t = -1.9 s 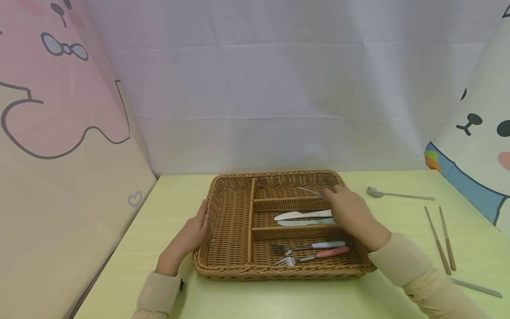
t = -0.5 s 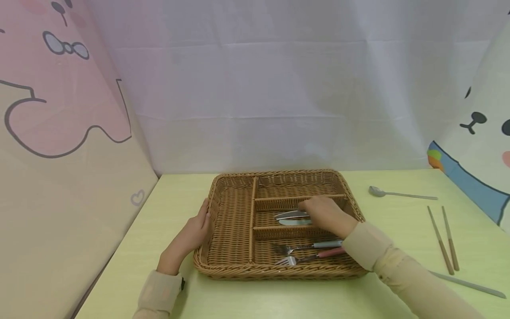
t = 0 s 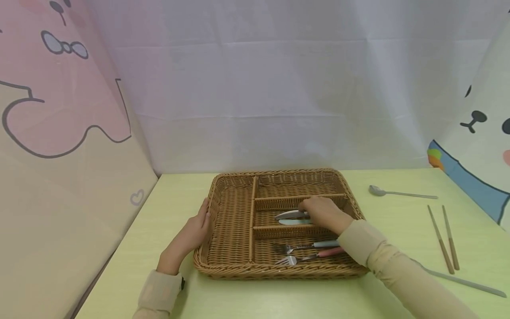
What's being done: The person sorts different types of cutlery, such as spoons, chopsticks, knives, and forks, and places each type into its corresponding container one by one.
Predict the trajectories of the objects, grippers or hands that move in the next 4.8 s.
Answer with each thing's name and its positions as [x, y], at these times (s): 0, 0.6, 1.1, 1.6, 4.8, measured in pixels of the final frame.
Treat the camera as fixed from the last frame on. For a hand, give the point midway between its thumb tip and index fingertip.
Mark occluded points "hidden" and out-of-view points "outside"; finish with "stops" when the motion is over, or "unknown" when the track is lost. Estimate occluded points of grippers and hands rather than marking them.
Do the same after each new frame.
right hand: [304, 215] [308, 212] [307, 203] [333, 194] unknown

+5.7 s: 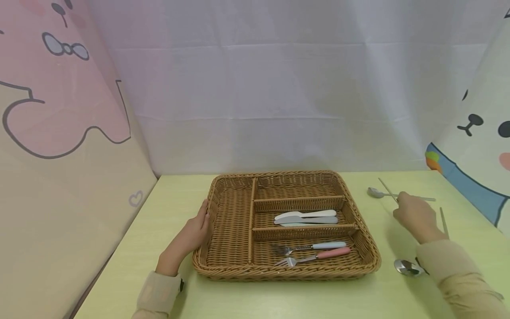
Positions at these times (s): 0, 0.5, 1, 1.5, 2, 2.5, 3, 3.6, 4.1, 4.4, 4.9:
metal chopstick with wooden handle: [402, 203] [373, 189] [356, 183] [334, 181] [316, 185] [307, 188] [304, 195] [306, 199] hidden hidden hidden
right hand: [400, 212] [372, 192] [351, 182] [326, 178] [310, 184] [302, 190] [299, 195] [300, 198] [301, 199] [304, 192] [313, 185]

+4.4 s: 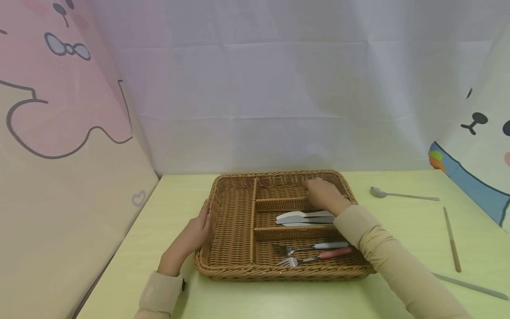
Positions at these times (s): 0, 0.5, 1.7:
right hand: [306, 191] [315, 185] [374, 195]

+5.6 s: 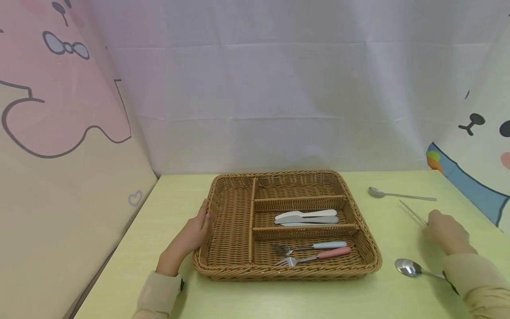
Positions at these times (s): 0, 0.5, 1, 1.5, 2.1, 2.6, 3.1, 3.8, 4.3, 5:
metal chopstick with wooden handle: hidden [409, 212] [390, 199] [373, 194] [352, 189] [335, 186] [320, 186] [309, 190] [309, 197] hidden

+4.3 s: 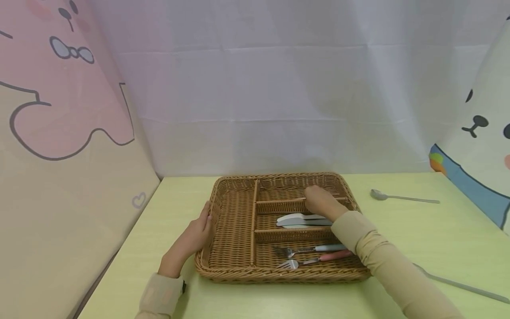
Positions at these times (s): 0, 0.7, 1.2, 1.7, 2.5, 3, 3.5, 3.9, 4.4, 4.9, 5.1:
right hand: [307, 204] [307, 205] [309, 202] [317, 197] [342, 197] [364, 207] [383, 223] [403, 241] [420, 263] [434, 272] [437, 274]

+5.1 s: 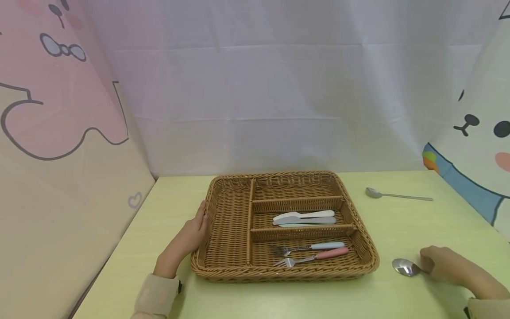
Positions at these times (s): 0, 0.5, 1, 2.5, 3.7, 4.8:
large steel spoon: [446, 279] [445, 276] [438, 269] [395, 221] [346, 210] [311, 204]
right hand: [431, 270] [430, 267] [421, 258] [374, 208] [326, 200] [291, 204]

